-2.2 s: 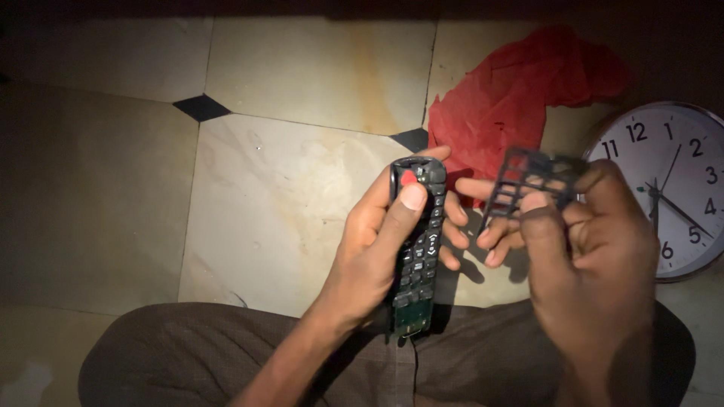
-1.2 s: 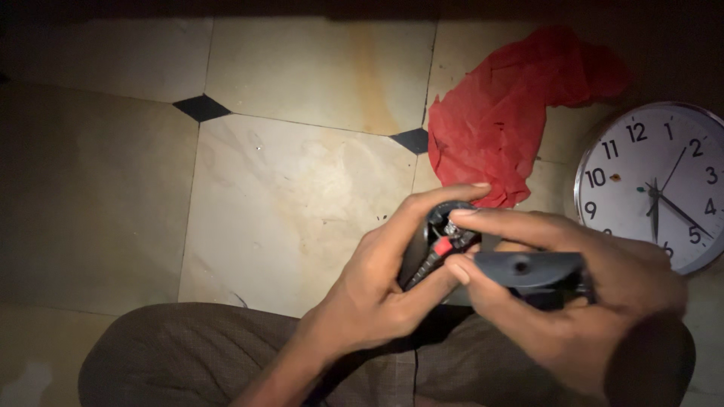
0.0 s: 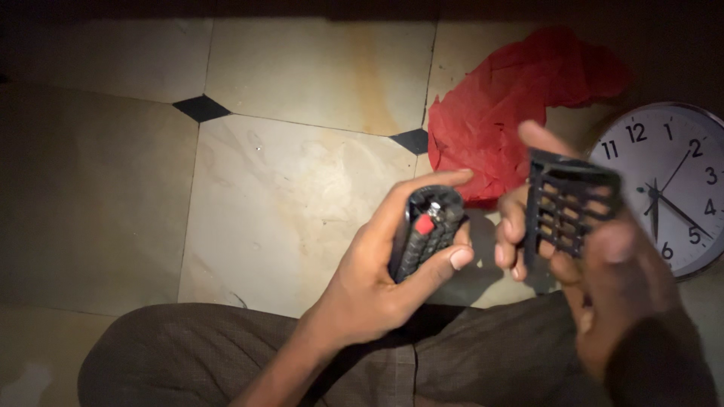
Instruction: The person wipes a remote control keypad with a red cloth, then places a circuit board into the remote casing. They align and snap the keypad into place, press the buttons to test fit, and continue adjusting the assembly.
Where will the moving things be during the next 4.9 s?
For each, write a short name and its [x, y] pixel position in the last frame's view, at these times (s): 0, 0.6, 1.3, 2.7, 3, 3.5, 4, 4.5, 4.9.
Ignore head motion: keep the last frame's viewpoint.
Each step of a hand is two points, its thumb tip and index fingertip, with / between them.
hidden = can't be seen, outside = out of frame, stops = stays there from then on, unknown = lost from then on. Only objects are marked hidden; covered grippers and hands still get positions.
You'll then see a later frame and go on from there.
black remote back casing with green circuit board: [421, 237] [402, 258] [409, 261] [399, 262] [405, 265] [402, 262] [413, 270] stops
black remote front cover with button holes: [566, 211] [446, 221] [414, 225] [401, 226] [407, 232] [406, 229] [423, 236] [420, 241] [420, 243]
black rubber keypad with red button: [425, 243] [403, 249] [410, 246] [400, 244] [406, 251] [404, 249] [416, 263] [412, 264] [414, 270]
left hand: [465, 254]/[460, 182] [383, 202]/[431, 160] [365, 181]/[441, 190] [361, 167]/[441, 158] [362, 171]/[436, 164] [370, 173]/[437, 161] [396, 192]/[460, 178] [391, 200]/[456, 187] [395, 203]/[456, 199]
right hand: [578, 250]/[526, 146] [404, 234]/[461, 168] [396, 277]/[427, 162] [393, 303]/[426, 167] [403, 305]/[429, 166] [403, 295]/[426, 170] [462, 223]/[463, 167] [460, 222]/[464, 178] [464, 212]/[451, 189]

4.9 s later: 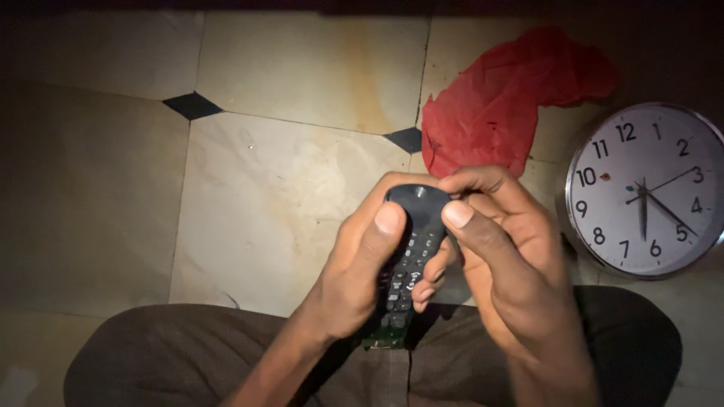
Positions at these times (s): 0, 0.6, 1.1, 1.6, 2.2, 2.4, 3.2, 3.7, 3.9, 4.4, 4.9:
black remote back casing with green circuit board: [402, 269] [405, 266] [402, 266] [422, 237] [425, 279] [428, 281] [417, 271] [414, 255] [417, 256] [425, 234] [444, 234]
black remote front cover with button holes: [412, 242] [414, 234] [411, 234] [444, 220] [456, 294] [464, 288] [439, 263] [424, 239] [426, 242] [465, 227] [477, 239]
black rubber keypad with red button: [405, 269] [408, 260] [406, 259] [437, 241] hidden hidden [429, 287] [420, 266] [421, 267] [447, 245] [451, 244]
left hand: [386, 202]/[447, 198] [373, 180]/[448, 175] [370, 185]/[443, 165] [413, 220]/[440, 143] [397, 318]/[444, 213] [404, 318]/[447, 214] [391, 282]/[423, 187] [381, 229]/[422, 186] [383, 229]/[430, 184] [432, 236]/[443, 171] [459, 257]/[452, 149]
right hand: [455, 211]/[442, 188] [456, 205]/[443, 169] [451, 225]/[445, 173] [486, 227]/[485, 188] [483, 317]/[495, 256] [494, 315]/[508, 256] [473, 282]/[471, 234] [468, 240]/[468, 214] [467, 238]/[469, 214] [465, 232]/[463, 189] [519, 215]/[502, 184]

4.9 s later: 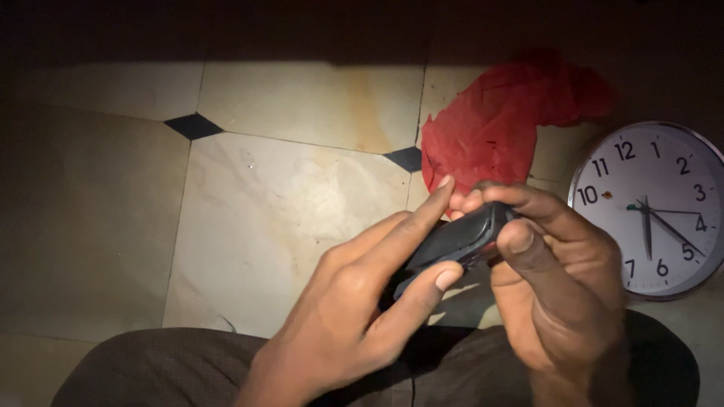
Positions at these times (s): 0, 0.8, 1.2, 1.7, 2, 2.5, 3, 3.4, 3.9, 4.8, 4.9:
black remote back casing with green circuit board: [443, 249] [427, 247] [415, 254] [411, 250] [402, 244] [397, 242] [378, 239] [393, 234] [408, 229] [401, 223] [408, 226]
black remote front cover with button holes: [475, 253] [458, 245] [449, 239] [443, 235] [498, 274] [490, 239] [479, 263] [450, 263] [458, 257] [474, 232] [464, 229]
black rubber keypad with red button: [450, 259] [456, 257] [439, 256] [429, 254] [481, 286] [485, 268] [485, 288] [455, 268] [470, 263] [469, 253] [463, 251]
left hand: [459, 270]/[450, 168] [439, 246]/[447, 190] [431, 229]/[439, 181] [398, 208]/[431, 184] [362, 188]/[427, 197] [391, 196]/[424, 185] [369, 185]/[404, 185] [391, 201]/[409, 185] [399, 207]/[404, 193] [401, 210]/[402, 182] [407, 215]/[410, 184]
right hand: [514, 231]/[498, 201] [487, 217]/[471, 191] [496, 196]/[469, 172] [465, 243]/[471, 191] [534, 261]/[535, 197] [523, 209]/[497, 174] [460, 230]/[446, 210] [393, 275]/[398, 252] [406, 266]/[410, 255] [500, 217]/[487, 155] [484, 219]/[476, 157]

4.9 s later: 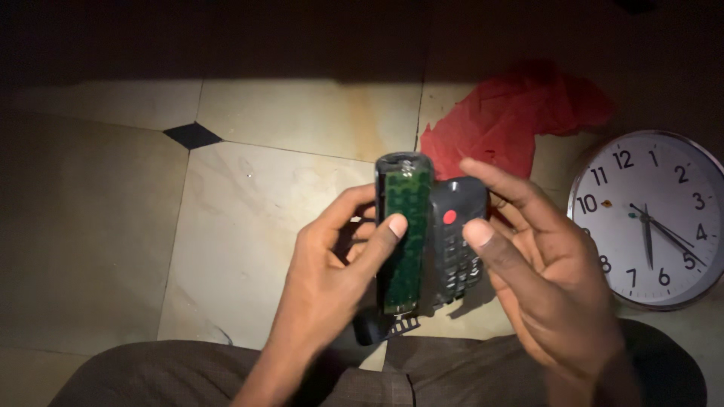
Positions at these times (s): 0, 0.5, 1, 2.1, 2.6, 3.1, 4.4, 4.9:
black remote back casing with green circuit board: [403, 235] [424, 242] [429, 239] [442, 229] [447, 234] [438, 227] [448, 270] [438, 276]
black remote front cover with button holes: [457, 237] [482, 234] [533, 254] [538, 252] [541, 254] [507, 241] [477, 249] [471, 243]
black rubber keypad with red button: [456, 259] [469, 257] [538, 264] [546, 259] [548, 262] [500, 264] [465, 276] [459, 269]
left hand: [402, 224]/[404, 195] [423, 246]/[422, 206] [420, 254]/[433, 204] [426, 256]/[442, 200] [427, 269]/[447, 205] [430, 239]/[430, 195] [445, 266]/[463, 212] [431, 232]/[459, 186]
right hand: [475, 227]/[467, 169] [503, 241]/[513, 181] [471, 244]/[495, 214] [485, 229]/[490, 219] [491, 227]/[504, 221] [540, 229]/[515, 175] [500, 245]/[509, 195] [494, 224]/[497, 183]

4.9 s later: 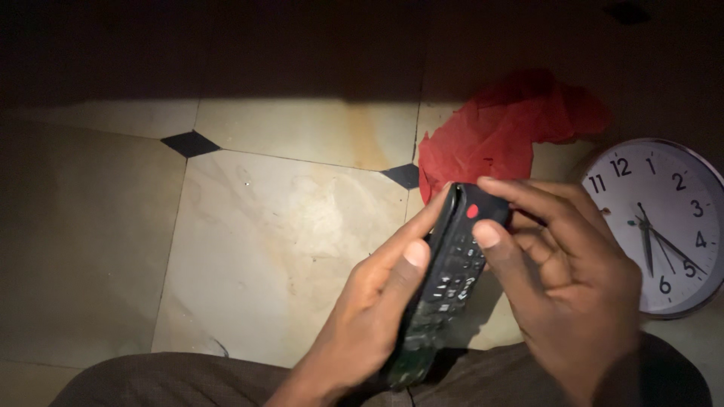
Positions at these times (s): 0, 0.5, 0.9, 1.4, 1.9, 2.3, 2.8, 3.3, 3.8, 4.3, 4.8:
black remote back casing with green circuit board: [430, 285] [437, 301] [434, 303] [446, 303] [423, 310] [408, 341] [411, 353] [376, 301] [384, 265] [416, 253] [416, 254]
black remote front cover with button holes: [462, 251] [464, 264] [459, 265] [474, 289] [472, 297] [455, 338] [460, 357] [406, 307] [563, 283] [522, 284] [522, 283]
black rubber keypad with red button: [450, 277] [450, 292] [444, 292] [450, 329] hidden hidden hidden hidden [543, 294] [511, 311] [506, 295]
left hand: [421, 242]/[449, 195] [414, 233]/[465, 213] [417, 236]/[465, 213] [449, 281]/[475, 220] [445, 327]/[470, 258] [410, 367]/[468, 289] [425, 389]/[467, 298] [416, 391]/[399, 237] [418, 298]/[397, 210] [420, 262]/[436, 191] [421, 260]/[430, 199]
right hand: [484, 232]/[486, 191] [483, 223]/[494, 204] [482, 224]/[485, 205] [516, 255]/[513, 236] [481, 328]/[486, 257] [459, 366]/[480, 314] [472, 378]/[492, 324] [415, 350]/[446, 259] [532, 324]/[532, 209] [433, 256]/[452, 228] [434, 261]/[447, 239]

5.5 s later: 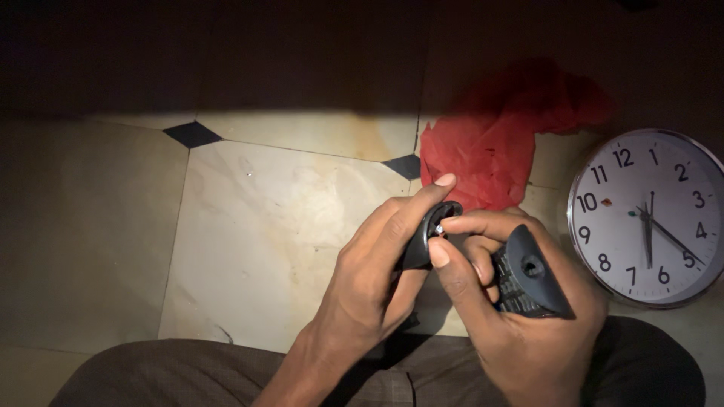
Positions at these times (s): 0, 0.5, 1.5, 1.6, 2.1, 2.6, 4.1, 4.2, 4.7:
black remote back casing with green circuit board: [422, 242] [400, 213] [398, 246] [395, 249] [394, 251] [393, 256] [414, 261] [413, 255] [410, 245]
black remote front cover with button holes: [529, 277] [469, 216] [430, 225] [426, 229] [409, 236] [413, 255] [434, 259] [432, 249] [428, 228]
black rubber keypad with red button: [512, 291] [469, 239] [439, 246] [434, 249] hidden hidden hidden hidden hidden
left hand: [428, 249]/[440, 184] [423, 218]/[408, 150] [400, 221]/[429, 167] [396, 225]/[425, 167] [413, 264]/[414, 180] [424, 311]/[412, 211] [443, 320]/[440, 213] [445, 309]/[437, 195] [439, 264]/[416, 171]
right hand: [438, 248]/[453, 231] [468, 251]/[480, 168] [407, 275]/[436, 187] [402, 277]/[429, 188] [403, 287]/[421, 206] [423, 308]/[428, 246] [441, 296]/[449, 261] [441, 292]/[449, 252] [434, 261]/[435, 229]

